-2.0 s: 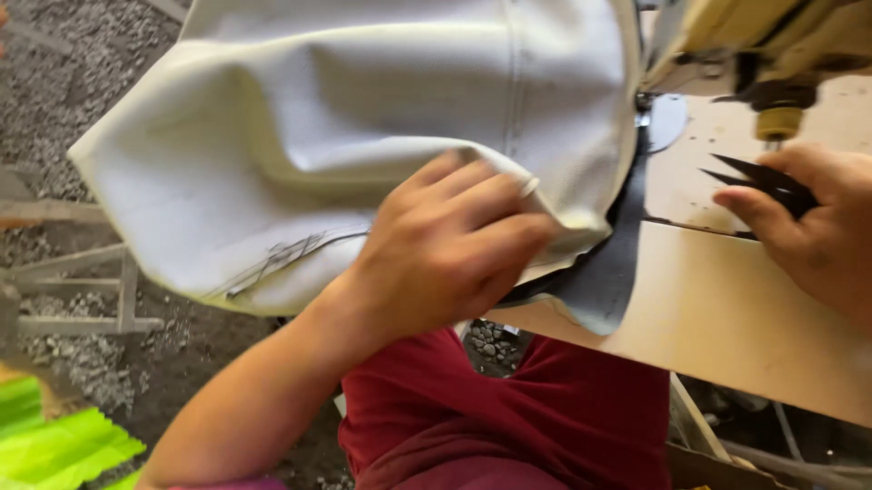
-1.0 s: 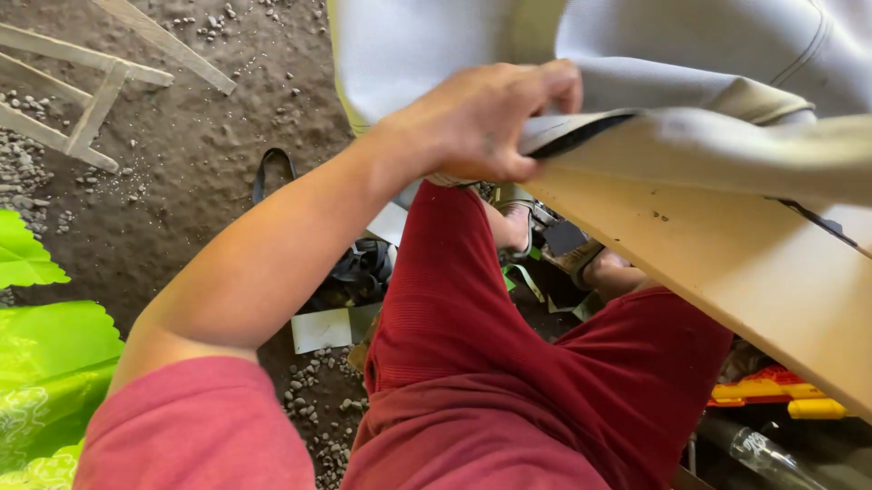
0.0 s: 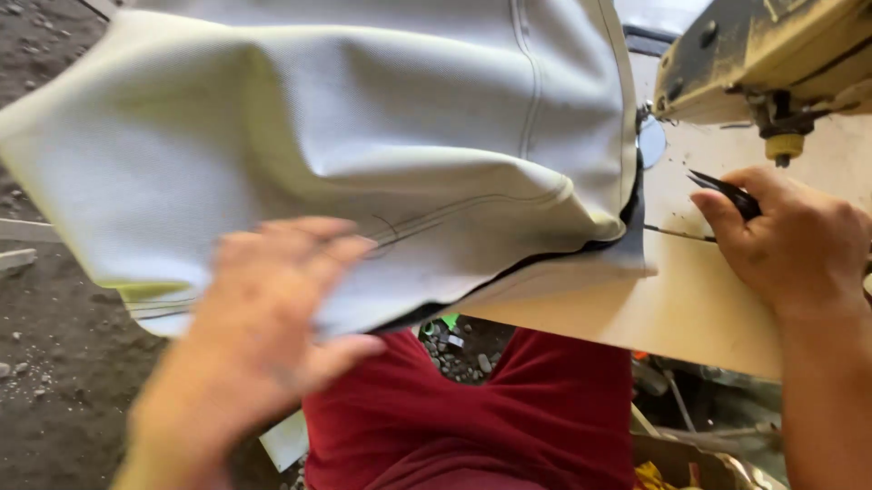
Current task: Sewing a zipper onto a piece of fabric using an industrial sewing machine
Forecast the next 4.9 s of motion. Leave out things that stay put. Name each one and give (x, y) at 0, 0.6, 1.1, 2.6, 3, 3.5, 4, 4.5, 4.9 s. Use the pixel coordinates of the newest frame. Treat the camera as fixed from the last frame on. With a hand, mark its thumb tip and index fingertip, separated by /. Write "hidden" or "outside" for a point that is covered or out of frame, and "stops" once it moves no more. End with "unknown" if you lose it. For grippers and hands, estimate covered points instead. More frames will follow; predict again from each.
white fabric cover with black edging: (354, 157) (377, 185) (368, 187) (368, 201) (367, 218) (371, 210) (374, 213) stops
large black scissors: (743, 201) (807, 313) (781, 320) (703, 328) (703, 340) (687, 380) (690, 385) (692, 389) (697, 353)
left hand: (375, 354)/(368, 243) (578, 349)/(601, 314) (575, 363)/(590, 344) (543, 341)/(538, 342) (561, 304)/(576, 330) (559, 344)/(546, 377) (556, 344)/(552, 370) (556, 347)/(549, 375) (559, 348)/(552, 362)
right hand: (700, 195)/(733, 183) (676, 305)/(668, 286) (599, 308)/(635, 317) (651, 330)/(659, 306) (644, 348)/(656, 319) (586, 349)/(622, 372) (587, 346)/(622, 376) (590, 338)/(606, 379) (645, 352)/(661, 351)

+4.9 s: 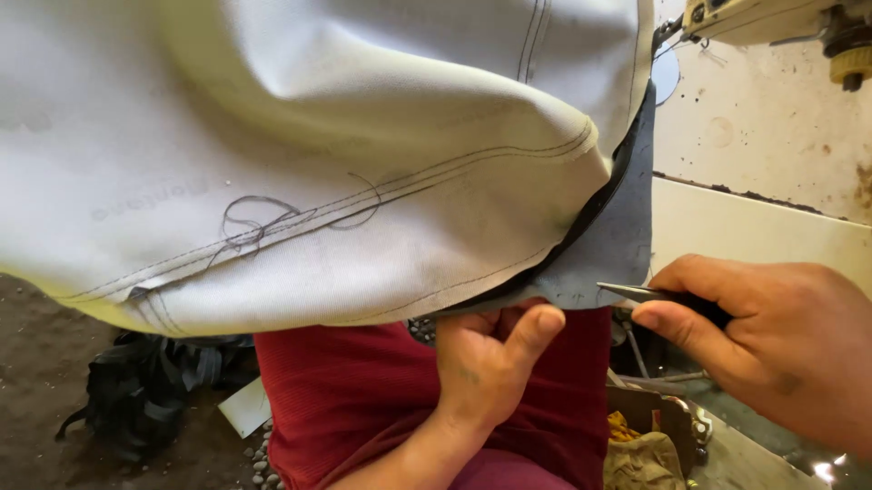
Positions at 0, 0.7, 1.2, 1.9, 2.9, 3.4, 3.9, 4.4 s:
white fabric cover with black edging: (334, 157) (326, 160) (327, 160) (329, 166) (335, 167) (331, 174) (331, 168) (329, 167)
large black scissors: (702, 310) (680, 363) (677, 359) (677, 352) (684, 361) (675, 366) (676, 373) (672, 363)
left hand: (557, 309)/(543, 324) (539, 320)/(535, 346) (538, 319)/(530, 349) (518, 319)/(513, 362) (514, 327)/(525, 307) (513, 328)/(526, 314) (506, 324)/(511, 314) (502, 330)/(512, 312)
right hand: (646, 310)/(659, 308) (569, 321)/(604, 348) (569, 317)/(584, 354) (557, 334)/(596, 351) (550, 355)/(588, 361) (541, 338)/(587, 366) (564, 326)/(581, 375) (530, 345)/(579, 365)

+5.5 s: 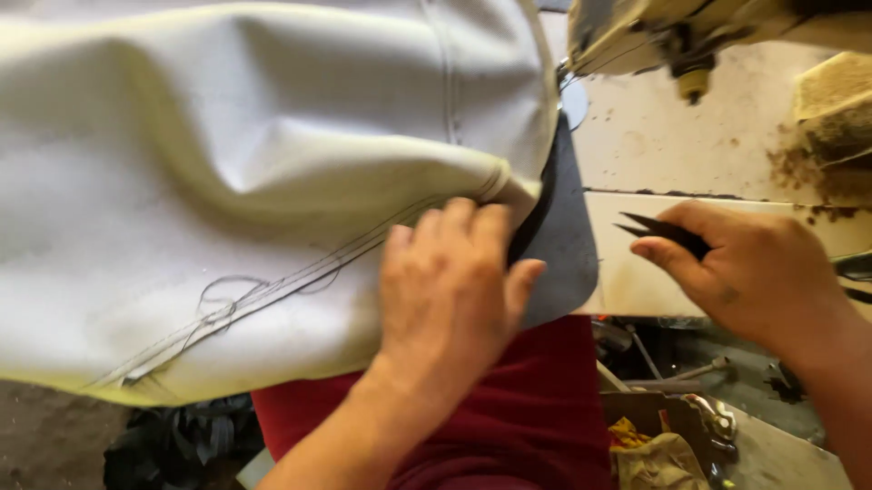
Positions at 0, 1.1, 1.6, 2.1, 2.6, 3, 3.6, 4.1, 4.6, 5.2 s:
white fabric cover with black edging: (286, 191) (342, 91) (339, 87) (334, 77) (335, 87) (335, 95) stops
large black scissors: (695, 245) (674, 301) (673, 306) (780, 208) (748, 170) (742, 170) (715, 177) (738, 180) (740, 182) (653, 201)
left hand: (535, 268)/(501, 221) (509, 228)/(561, 179) (534, 193)/(526, 208) (549, 212)/(549, 213) (546, 211)/(553, 201) (545, 219)/(552, 212) (549, 215)/(564, 199) (550, 217)/(565, 203) (557, 216)/(560, 214) (545, 207)/(528, 226)
right hand: (638, 249)/(655, 230) (476, 342)/(488, 279) (480, 341)/(492, 278) (613, 218)/(633, 195) (596, 201)/(621, 171) (592, 204)/(615, 169) (593, 206)/(647, 205) (594, 209)/(651, 218) (579, 216)/(628, 212) (635, 223)/(667, 237)

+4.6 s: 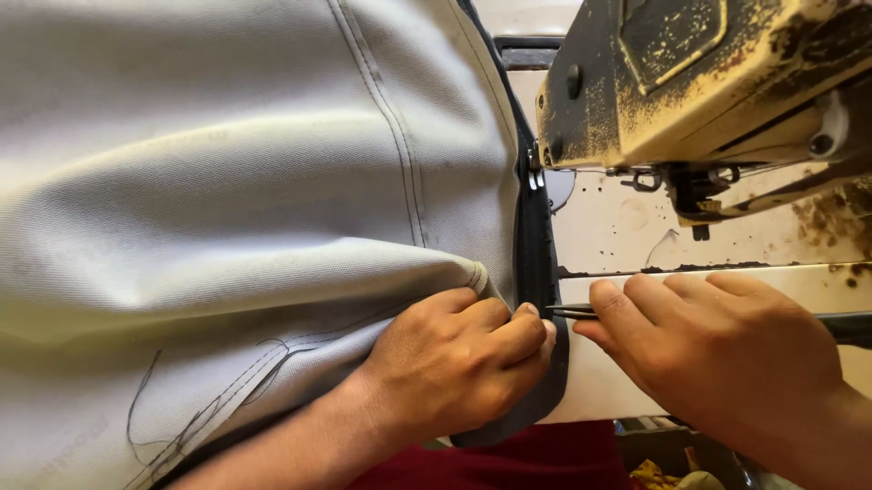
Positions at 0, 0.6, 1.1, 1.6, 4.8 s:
white fabric cover with black edging: (272, 231) (271, 226) (279, 212) (280, 190) (274, 166)
large black scissors: (763, 324) (656, 314) (808, 254) (808, 254) (591, 246)
left hand: (541, 342)/(546, 335) (526, 330)/(510, 349) (536, 306)/(517, 326) (553, 326)/(546, 319) (539, 306)/(538, 304)
right hand: (570, 324)/(627, 319) (637, 330)/(677, 338) (618, 351)/(600, 341) (518, 432)/(524, 404) (615, 249)/(586, 242)

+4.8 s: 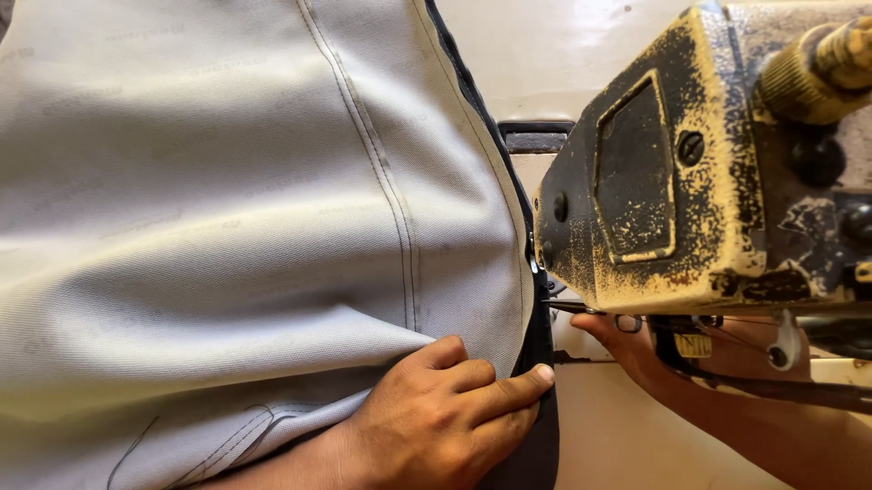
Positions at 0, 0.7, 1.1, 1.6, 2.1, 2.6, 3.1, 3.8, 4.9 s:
white fabric cover with black edging: (272, 265) (283, 250) (275, 246) (268, 207) (276, 208) (277, 211) (272, 216) (266, 177) (238, 244)
large black scissors: (599, 312) (842, 359) (862, 367) stops
left hand: (526, 415)/(527, 407) (523, 428)/(533, 409) (525, 432)/(539, 410) (520, 393)/(539, 374) (521, 376)/(513, 369) (531, 383)/(533, 364) (532, 374)/(536, 359) (519, 342)/(511, 339) (508, 377)/(520, 367)
right hand: (626, 313)/(596, 303) (584, 344)/(608, 303) (586, 387)/(545, 353) (570, 365)/(550, 325) (537, 477)/(525, 424) (535, 462)/(521, 438) (574, 371)/(548, 327) (595, 384)/(553, 365) outside/(389, 418)

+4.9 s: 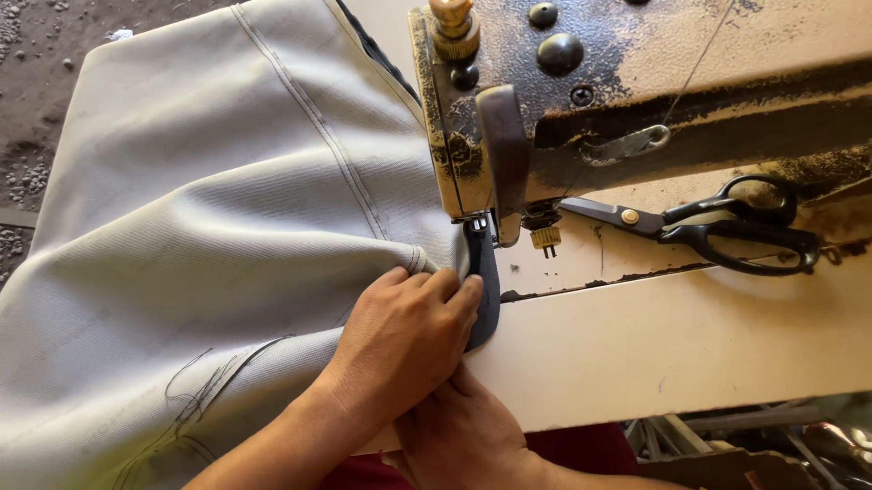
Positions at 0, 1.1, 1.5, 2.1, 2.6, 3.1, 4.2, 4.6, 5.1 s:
white fabric cover with black edging: (238, 238) (222, 247) (235, 264) (243, 268) (243, 270) (243, 271) (250, 241) (248, 235) (248, 226)
large black scissors: (681, 229) (725, 232) (666, 250) (639, 255) (633, 256) (624, 268) (699, 238) stops
left hand: (460, 310)/(467, 300) (464, 302)/(471, 302) (451, 311)/(464, 303) (452, 312)/(466, 303) (453, 312)/(470, 300) (457, 313)/(474, 300) (470, 314)/(476, 301) (475, 312)/(484, 301) (478, 303)/(488, 297)
right hand: (385, 456)/(388, 375) (608, 219)/(637, 241) (567, 270)/(580, 251) (520, 274)/(551, 251) (532, 280)/(587, 275) (517, 289)/(570, 281) (480, 390)/(480, 344) (482, 364)/(476, 343) (509, 298)/(489, 278)

